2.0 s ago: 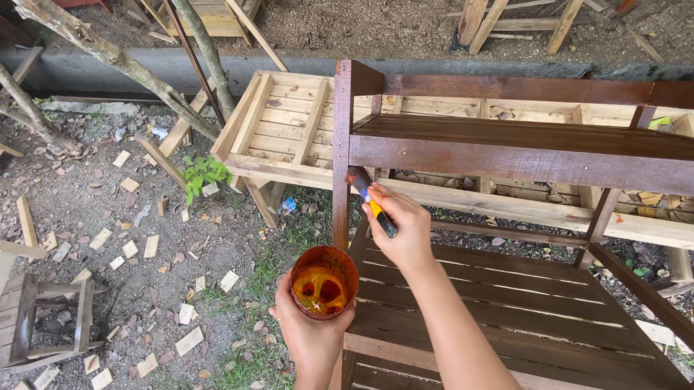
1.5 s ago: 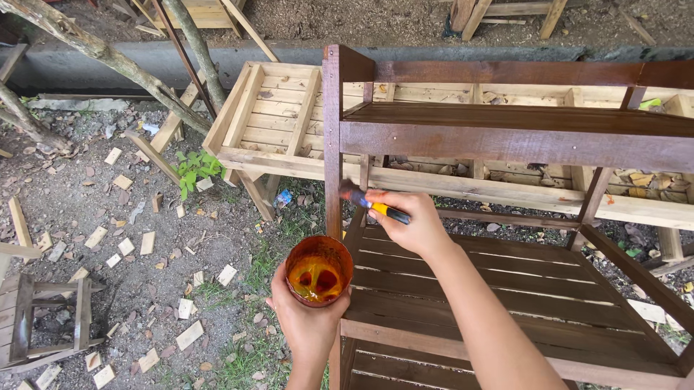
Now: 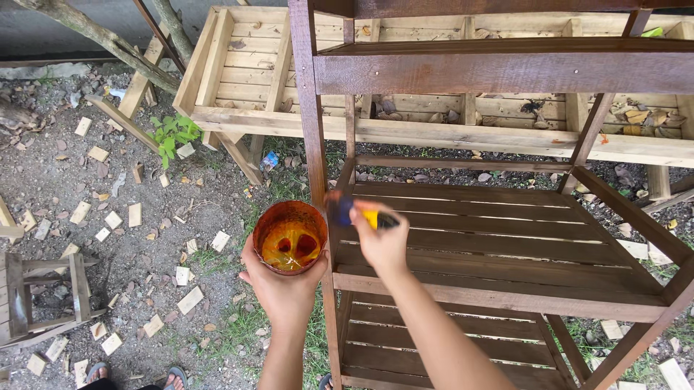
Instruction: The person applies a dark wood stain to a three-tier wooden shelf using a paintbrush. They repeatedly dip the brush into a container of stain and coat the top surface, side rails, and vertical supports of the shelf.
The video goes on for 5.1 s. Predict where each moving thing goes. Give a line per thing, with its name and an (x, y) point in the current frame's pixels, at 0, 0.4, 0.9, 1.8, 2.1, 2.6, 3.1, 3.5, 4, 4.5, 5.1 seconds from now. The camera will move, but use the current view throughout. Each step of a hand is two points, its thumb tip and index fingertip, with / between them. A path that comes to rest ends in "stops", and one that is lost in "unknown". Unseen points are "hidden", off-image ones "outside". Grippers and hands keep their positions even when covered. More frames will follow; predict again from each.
orange plastic stain container: (291, 237) (288, 241) (276, 240) (277, 239) (277, 244) (284, 240) (284, 225) (275, 242) (304, 265) (405, 275) (508, 252)
paintbrush with yellow and black handle: (362, 214) (361, 232) (357, 210) (364, 243) (361, 265) (367, 144) (355, 166) (357, 252) (448, 251) outside outside
left hand: (324, 254)/(256, 231) (322, 256)/(255, 235) (312, 254)/(242, 234) (314, 254)/(246, 234) (315, 258)/(247, 239) (319, 255)/(250, 235) (321, 238)/(250, 219) (315, 257)/(244, 236) (332, 293)/(263, 246) (410, 290)/(373, 246) (510, 266)/(514, 230)
right hand: (353, 211)/(355, 204) (354, 232)/(355, 224) (350, 211)/(353, 207) (358, 240)/(357, 236) (355, 254)/(356, 249) (358, 137)/(359, 134) (350, 174)/(346, 164) (351, 257)/(349, 246) (445, 255)/(451, 237) outside outside

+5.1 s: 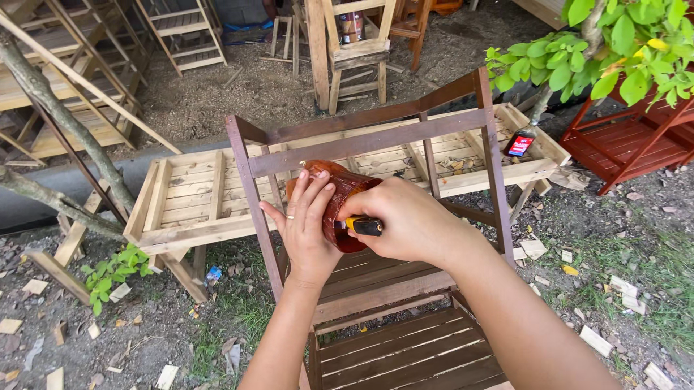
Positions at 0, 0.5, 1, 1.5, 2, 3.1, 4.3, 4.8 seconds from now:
orange plastic stain container: (338, 200) (356, 208) (391, 227) (400, 231) (399, 239) (405, 245) (417, 244) (417, 245)
paintbrush with yellow and black handle: (360, 225) (374, 229) (441, 243) (478, 178) (480, 161) (482, 167) (495, 242) (497, 269)
left hand: (349, 213)/(329, 185) (368, 226)/(330, 190) (411, 251)/(368, 214) (421, 246)/(378, 222) (419, 253)/(376, 231) (427, 259)/(381, 237) (440, 263)/(392, 239) (439, 265)/(391, 240)
right hand: (355, 236)/(344, 222) (375, 242)/(361, 223) (445, 258)/(434, 233) (472, 204)/(472, 192) (469, 190)/(468, 177) (486, 184)/(485, 176) (492, 245)/(494, 242) (504, 281)/(499, 271)

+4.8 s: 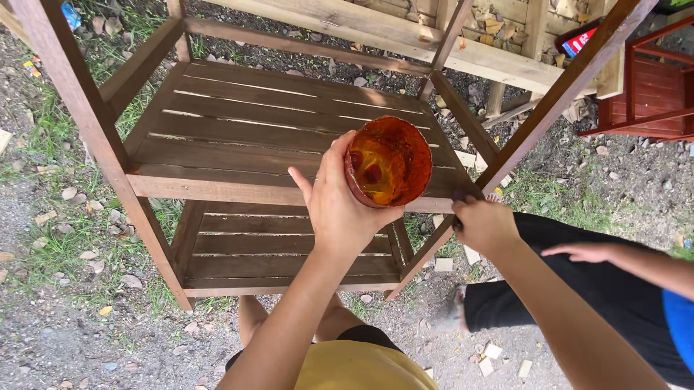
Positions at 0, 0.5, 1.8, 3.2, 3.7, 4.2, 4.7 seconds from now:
orange plastic stain container: (388, 163) (402, 158) (378, 175) (341, 156) (338, 160) (356, 154) (358, 144)
paintbrush with yellow and black handle: (461, 208) (619, 28) (500, 110) (452, 134) (419, 115) (435, 85) (451, 92)
left hand: (403, 206)/(350, 134) (417, 200)/(369, 129) (398, 216)/(345, 139) (366, 190)/(313, 131) (361, 192)/(314, 133) (375, 181)/(336, 126) (379, 168)/(331, 116)
right hand: (459, 226)/(461, 211) (615, 53)/(614, 48) (502, 145)/(493, 138) (444, 148)/(452, 145) (417, 130)/(426, 125) (437, 84)/(443, 79) (452, 91)/(445, 89)

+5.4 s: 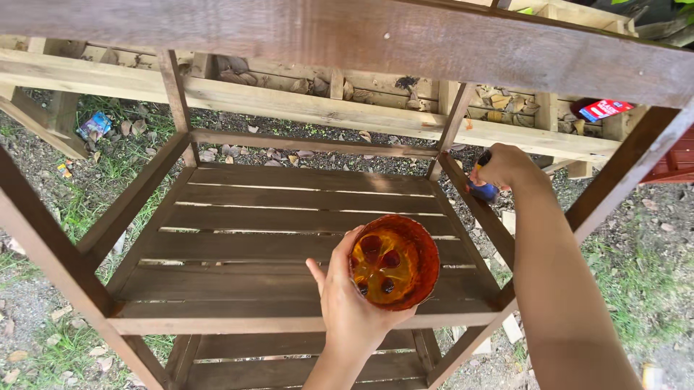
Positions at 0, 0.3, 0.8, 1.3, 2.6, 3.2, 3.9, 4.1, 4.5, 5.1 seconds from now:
orange plastic stain container: (394, 262) (375, 283) (339, 300) (338, 312) (385, 270) (388, 239) (383, 231) (383, 231) (386, 232) (369, 230)
paintbrush with yellow and black handle: (481, 177) (508, 216) (509, 244) (496, 274) (458, 210) (447, 212) (431, 178) (430, 178) (427, 181) (407, 183)
left hand: (417, 302)/(356, 231) (400, 327)/(341, 249) (368, 345)/(306, 268) (363, 360)/(311, 279) (404, 306)/(360, 237) (409, 276)/(359, 215) (405, 263)/(354, 207) (406, 259)/(354, 206) (409, 262)/(359, 207) (398, 258)/(344, 205)
right hand: (482, 182)/(482, 178) (501, 211)/(495, 207) (509, 257)/(505, 239) (483, 306)/(484, 279) (437, 239)/(449, 211) (434, 250)/(442, 220) (422, 189)/(429, 179) (420, 199)/(425, 183) (422, 194)/(428, 182) (403, 201)/(409, 181)

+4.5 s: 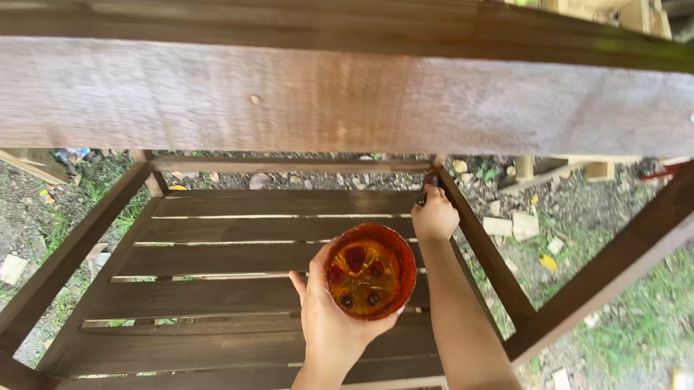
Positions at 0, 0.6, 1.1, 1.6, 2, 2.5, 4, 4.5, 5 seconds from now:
orange plastic stain container: (370, 272) (349, 272) (351, 285) (350, 281) (350, 279) (348, 295) (347, 320) (366, 373) (364, 377)
paintbrush with yellow and black handle: (427, 188) (403, 194) (420, 182) (436, 170) (444, 176) (478, 247) (443, 201) (488, 310) (490, 285)
left hand: (398, 307)/(336, 244) (385, 303)/(318, 243) (385, 319)/(324, 257) (382, 315)/(320, 252) (383, 312)/(317, 249) (384, 335)/(315, 261) (385, 359)/(315, 280) outside/(334, 328) outside/(333, 332)
right hand: (422, 204)/(428, 190) (400, 214)/(406, 192) (432, 160)/(441, 166) (435, 166)/(448, 166) (447, 177)/(441, 169) (447, 281)/(446, 262) (418, 228)/(419, 224) (465, 343)/(466, 333) (462, 318)/(465, 313)

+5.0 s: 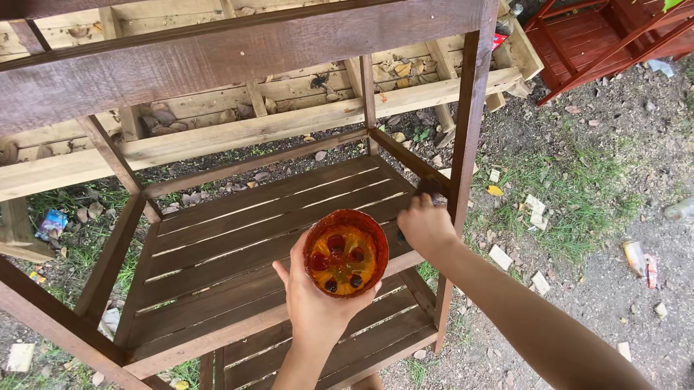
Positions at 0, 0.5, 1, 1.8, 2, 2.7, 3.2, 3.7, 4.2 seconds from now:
orange plastic stain container: (346, 253) (341, 250) (359, 248) (300, 249) (290, 257) (264, 238) (266, 214) (225, 255) (178, 250)
paintbrush with yellow and black handle: (426, 195) (399, 178) (409, 182) (407, 161) (382, 141) (370, 196) (404, 181) (256, 262) (189, 260)
left hand: (377, 286)/(316, 232) (370, 279)/(310, 228) (389, 280)/(329, 226) (338, 277)/(273, 227) (328, 283)/(259, 236) (300, 253)/(224, 218) (299, 238)/(218, 192) (257, 261)/(159, 227) (205, 249)/(120, 223)
right hand: (416, 226)/(418, 223) (391, 203)/(393, 199) (409, 210)/(403, 199) (407, 169)/(415, 159) (383, 148)/(392, 139) (374, 194)/(375, 187) (412, 178)/(416, 166) (232, 270)/(242, 250) (153, 270)/(172, 241)

